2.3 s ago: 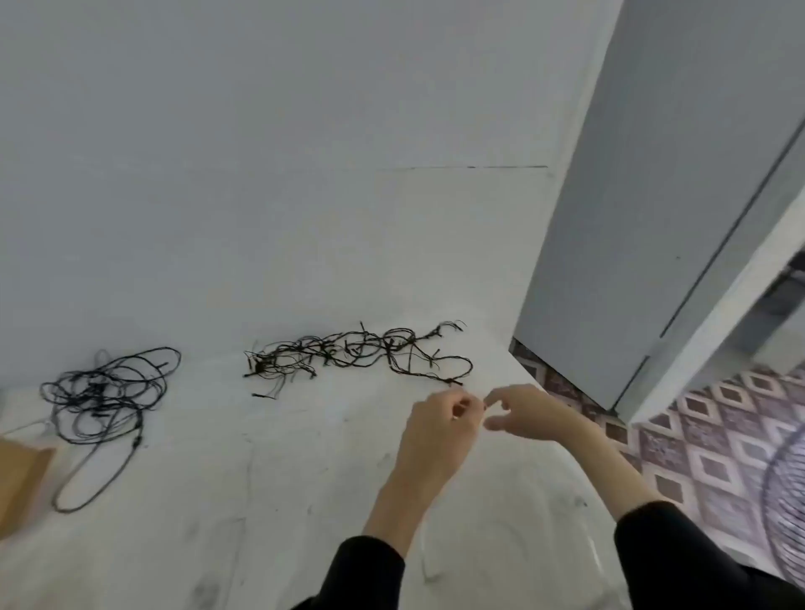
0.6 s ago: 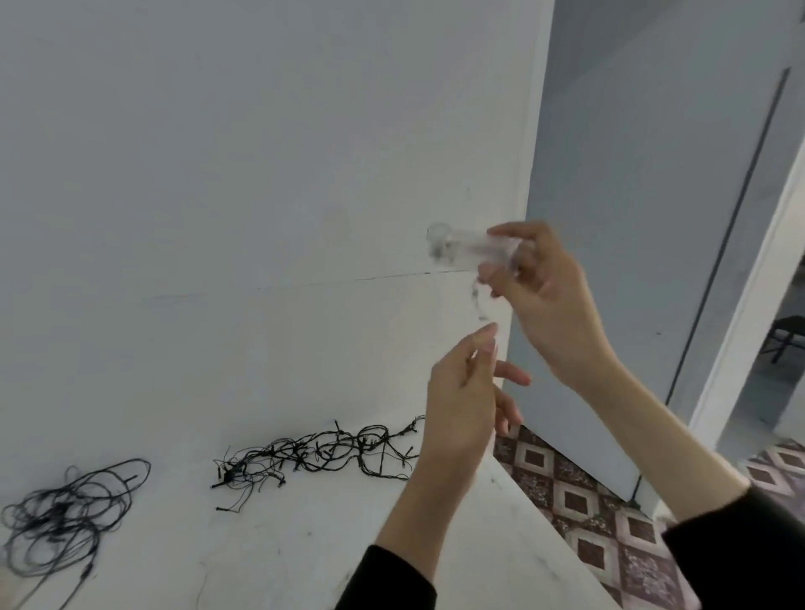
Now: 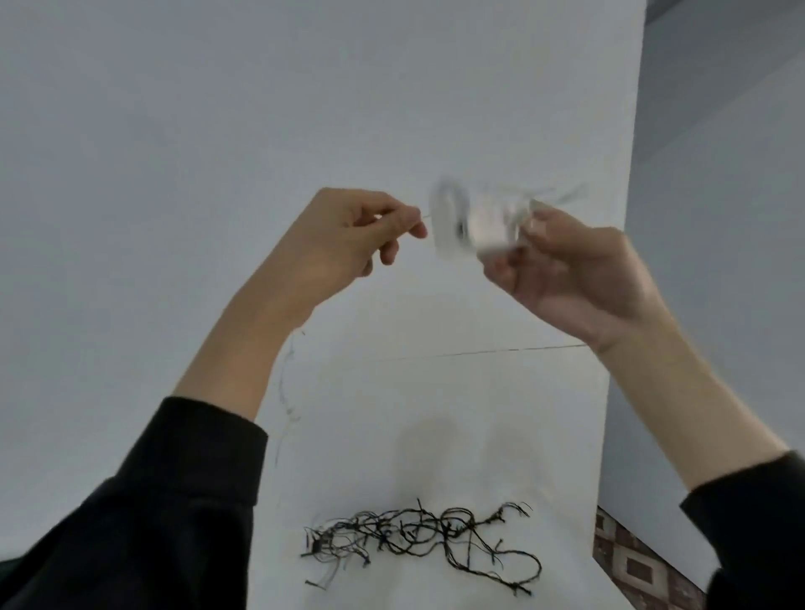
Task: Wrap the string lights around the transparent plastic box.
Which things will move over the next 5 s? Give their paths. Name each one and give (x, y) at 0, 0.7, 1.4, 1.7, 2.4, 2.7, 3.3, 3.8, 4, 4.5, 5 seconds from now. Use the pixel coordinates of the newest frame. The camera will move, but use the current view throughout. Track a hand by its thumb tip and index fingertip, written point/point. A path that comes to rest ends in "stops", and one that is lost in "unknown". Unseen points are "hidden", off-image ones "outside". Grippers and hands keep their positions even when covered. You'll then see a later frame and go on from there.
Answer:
clear battery box with string lights: (484, 221) (355, 219) (307, 313) (308, 299) (280, 245) (263, 266) (222, 360) (243, 331) (261, 308) (292, 303) (242, 356)
left hand: (416, 208)/(429, 236) (287, 293)/(285, 302) (284, 282)/(294, 292) (278, 291)/(298, 296) (274, 313)/(301, 301) (267, 327)/(288, 304) (275, 317)/(281, 319) (275, 355)/(294, 360) (287, 356)/(318, 358) (257, 342)/(274, 342) (258, 362)/(286, 352)
right hand: (516, 235)/(481, 211) (381, 241)/(380, 216) (338, 326)/(337, 297) (334, 269)/(342, 284) (326, 248)/(335, 239) (306, 277)/(327, 255) (286, 362)/(284, 333) (287, 332)/(301, 314) (299, 310)/(324, 297) (316, 314)/(325, 300) (289, 359)/(290, 330)

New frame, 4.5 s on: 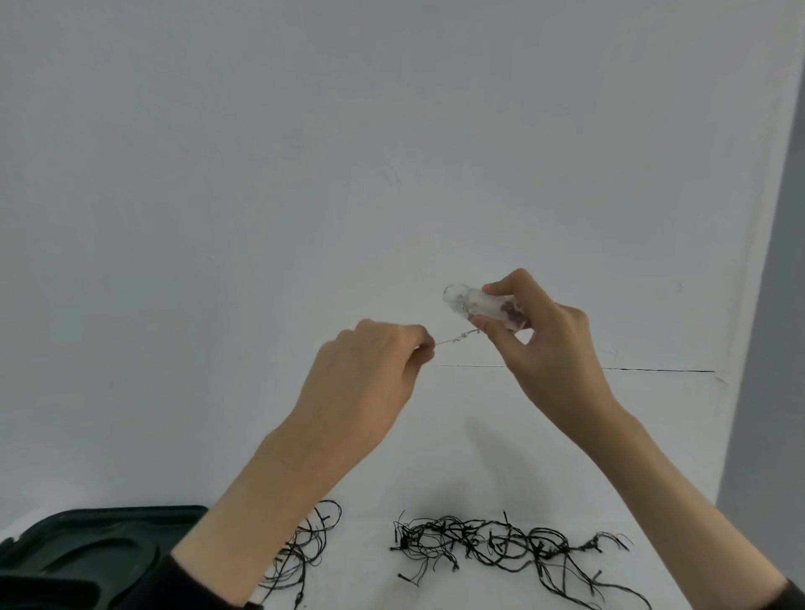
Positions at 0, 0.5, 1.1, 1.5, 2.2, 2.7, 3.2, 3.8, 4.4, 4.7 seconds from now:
clear battery box with string lights: (487, 307) (455, 353) (495, 306) (462, 376) (474, 330) (487, 342) (450, 410) (460, 360) (456, 378) (438, 419)
left hand: (424, 341)/(432, 341) (421, 360)/(456, 353) (456, 386)/(477, 370) (452, 339)/(451, 355) (469, 385)/(488, 349) (466, 418)/(474, 431) (437, 338)/(438, 350) (463, 406)/(477, 395) (440, 407)/(440, 402) (438, 386)/(431, 391)
right hand: (477, 319)/(488, 305) (477, 360)/(473, 332) (496, 309)/(519, 296) (467, 380)/(467, 360) (500, 338)/(492, 331) (492, 346)/(502, 331) (473, 413)/(462, 386) (490, 371)/(480, 354) (462, 384)/(463, 362) (453, 418)/(442, 396)

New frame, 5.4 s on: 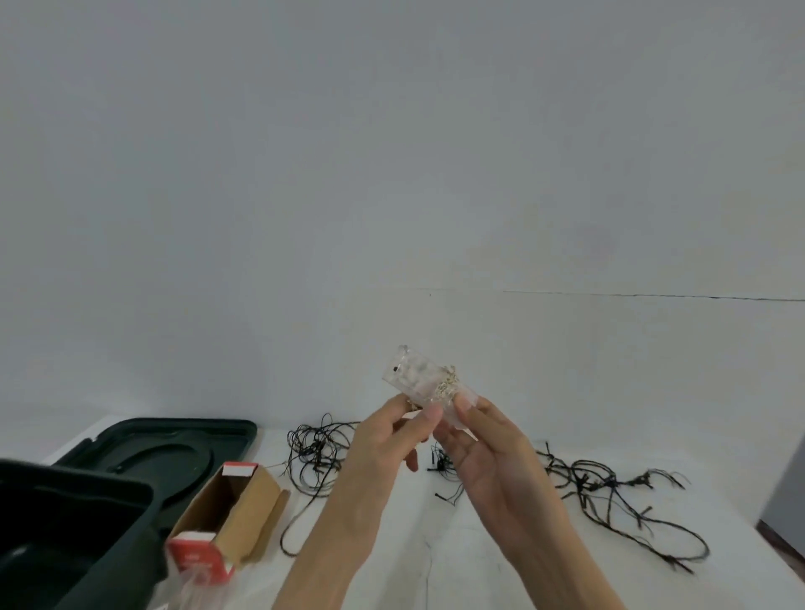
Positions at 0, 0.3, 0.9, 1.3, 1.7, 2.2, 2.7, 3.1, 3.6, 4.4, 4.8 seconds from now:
clear battery box with string lights: (430, 385) (388, 471) (327, 542) (327, 549) (358, 514) (393, 525) (397, 529) (397, 529) (436, 485) (416, 553) (410, 538)
clear plastic bag with purple label: hidden outside outside outside (292, 560) (332, 545) (329, 550) (328, 555) (334, 521) (384, 570) (387, 561)
left hand: (455, 411)/(462, 414) (405, 473)/(409, 506) outside/(258, 554) outside/(276, 538) (364, 598)/(327, 505) (395, 580)/(364, 481) (357, 498)/(357, 463) (358, 489)/(350, 449) (345, 460)/(349, 432) (408, 486)/(390, 436) (379, 480)/(384, 460)
right hand: (451, 401)/(428, 393) (410, 494)/(403, 455) (329, 564)/(332, 567) (334, 574)/(332, 568) (362, 537)/(361, 532) (396, 556)/(395, 545) (394, 569)/(394, 565) (389, 576)/(400, 574) (434, 522)/(437, 522) (422, 557)/(420, 562) (434, 544)/(429, 541)

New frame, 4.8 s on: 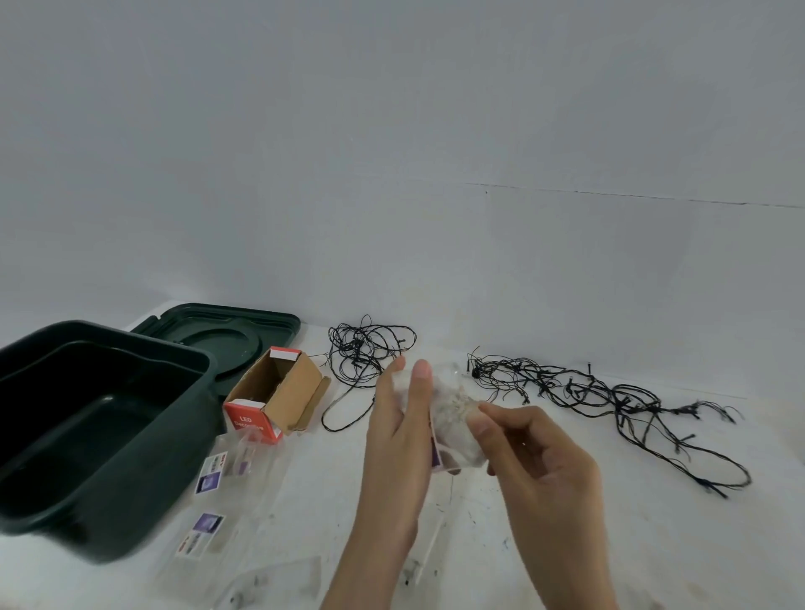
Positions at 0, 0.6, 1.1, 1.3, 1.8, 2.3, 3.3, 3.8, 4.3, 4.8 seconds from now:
clear battery box with string lights: (450, 418) (427, 422) (417, 425) (422, 420) (416, 417) (411, 411) (406, 418) (401, 412) (409, 419) (408, 412)
clear plastic bag with purple label: (438, 418) (423, 419) (424, 424) (424, 420) (420, 418) (416, 413) (418, 420) (411, 414) (420, 418) (417, 409)
left hand: (424, 360)/(428, 347) (417, 362)/(419, 360) (439, 367)/(425, 342) (419, 369)/(424, 348) (416, 371)/(424, 353) (417, 363)/(415, 355) (429, 373)/(417, 358) (416, 355)/(408, 354) (416, 378)/(417, 359) (415, 373)/(404, 353)
right hand: (478, 423)/(471, 422) (457, 453)/(443, 438) (450, 473)/(427, 481) (465, 444)/(449, 403) (474, 449)/(461, 388) (479, 436)/(459, 431) (477, 438)/(461, 402) (466, 441)/(445, 397) (468, 429)/(464, 406) (407, 458)/(457, 358)

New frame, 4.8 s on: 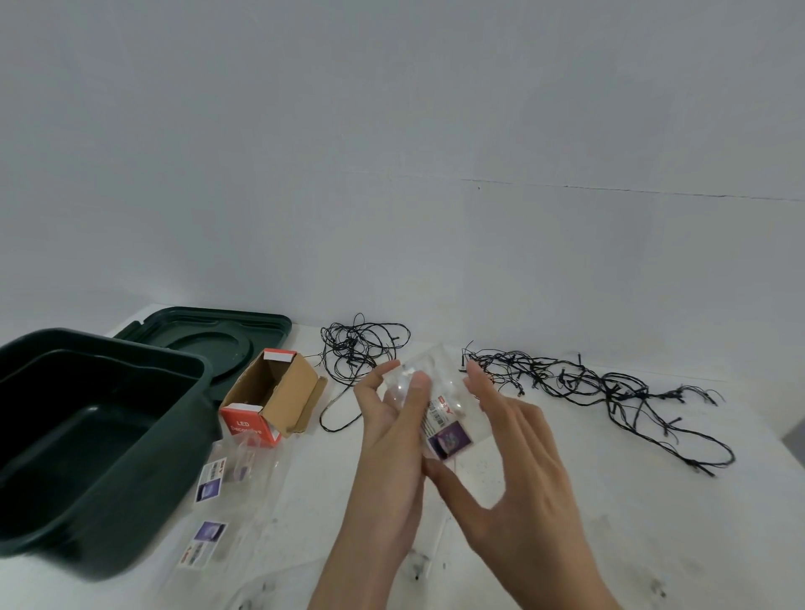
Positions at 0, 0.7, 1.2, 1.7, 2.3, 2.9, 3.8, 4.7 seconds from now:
clear battery box with string lights: (428, 407) (458, 430) (440, 442) (374, 444) (330, 467) (335, 468) (350, 482) (350, 482)
clear plastic bag with purple label: (436, 405) (463, 428) (444, 441) (378, 441) (334, 464) (337, 465) (353, 481) (353, 481)
clear battery box with string lights: hidden hidden hidden hidden (626, 563) (626, 563) (638, 530) outside
left hand: (426, 370)/(412, 350) (465, 476)/(454, 381) (457, 486)/(450, 392) (402, 466)/(384, 398) (347, 469)/(318, 439) (356, 469)/(315, 422) (619, 538)/(598, 499) (766, 309)/(795, 313)
right hand: (424, 454)/(469, 352) (482, 476)/(481, 344) (459, 473)/(447, 361) (421, 487)/(430, 384) (414, 513)/(405, 471) (430, 520)/(419, 486) (619, 527)/(633, 501) outside

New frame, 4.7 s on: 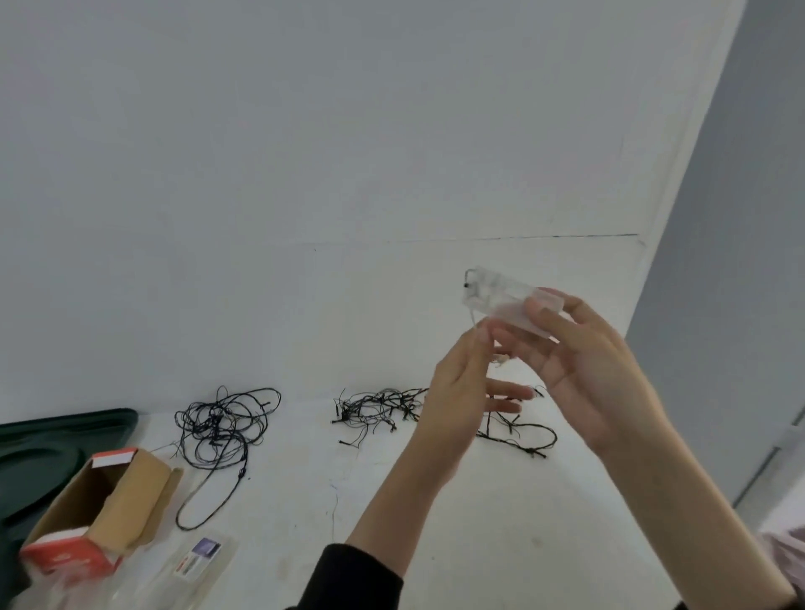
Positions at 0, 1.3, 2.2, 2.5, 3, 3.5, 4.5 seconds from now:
clear battery box with string lights: (511, 302) (508, 104) (385, 254) (380, 195) (377, 207) (399, 200) (393, 198)
left hand: (490, 325)/(515, 323) (438, 232)/(459, 206) (391, 232)/(397, 248) (368, 256)/(390, 257) (388, 288)/(416, 288) (372, 372)/(415, 352) (385, 309)/(399, 318)
right hand: (530, 301)/(527, 289) (519, 153)/(539, 124) (421, 298)/(418, 246) (418, 252)/(411, 216) (407, 232)/(416, 216) (421, 226)/(436, 217) (411, 242)/(439, 228)

